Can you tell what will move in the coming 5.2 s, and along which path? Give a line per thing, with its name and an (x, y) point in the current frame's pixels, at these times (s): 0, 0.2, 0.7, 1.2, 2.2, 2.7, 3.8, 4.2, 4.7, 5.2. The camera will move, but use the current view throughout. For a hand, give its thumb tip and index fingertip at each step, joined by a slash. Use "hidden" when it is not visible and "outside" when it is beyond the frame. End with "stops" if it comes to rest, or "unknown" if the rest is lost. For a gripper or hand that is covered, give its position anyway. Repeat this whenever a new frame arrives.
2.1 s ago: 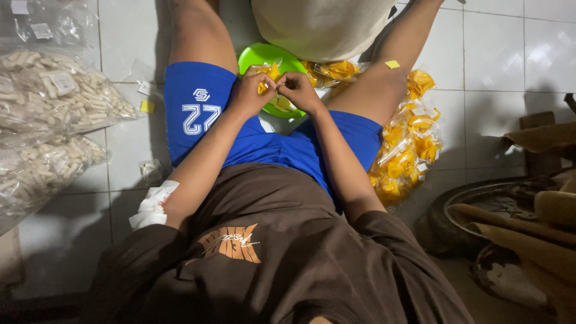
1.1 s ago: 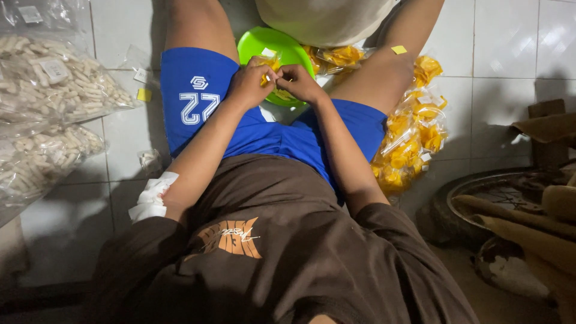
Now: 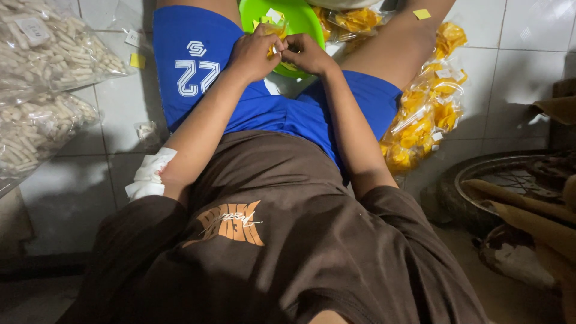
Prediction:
clear packet of yellow chips: (272, 35) (272, 35) (272, 30) (271, 25) (271, 26) (271, 24) (271, 23) (272, 24) (272, 27) (273, 32)
small white sticker label: (275, 50) (275, 49) (277, 42) (276, 37) (280, 37) (278, 33) (275, 32) (275, 33) (281, 40) (283, 43)
left hand: (278, 55)/(280, 50) (279, 56)/(280, 49) (280, 49)/(281, 44) (278, 44)/(280, 38) (278, 42)/(278, 32) (280, 36)/(277, 28) (278, 34)/(274, 31) (278, 36)/(273, 31) (281, 41)/(277, 35) (284, 45)/(279, 37)
right hand: (278, 51)/(284, 58) (276, 49)/(286, 57) (278, 41)/(281, 50) (281, 35)/(279, 38) (281, 39)/(284, 37) (282, 32)/(280, 36) (278, 40)/(280, 40) (277, 42)/(279, 42) (282, 42)/(287, 46) (282, 44)/(287, 49)

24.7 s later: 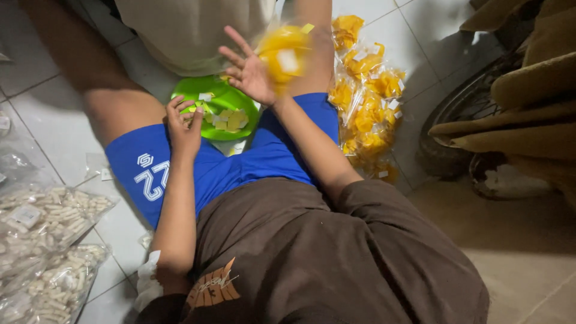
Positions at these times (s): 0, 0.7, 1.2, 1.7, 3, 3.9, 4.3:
clear packet of yellow chips: (238, 74) (238, 75) (213, 87) (202, 102) (179, 93) stops
left hand: (199, 109)/(183, 98) (205, 110)/(198, 102) (202, 107)/(180, 92) (204, 113)/(199, 95) (193, 107)/(193, 105) (197, 109)/(197, 104) (200, 108)/(198, 101)
right hand: (264, 45)/(226, 28) (236, 90)/(242, 58) (218, 72)/(218, 72) (211, 96)/(206, 89) (223, 122)/(230, 116) (213, 100)/(211, 98) (211, 91)/(206, 91)

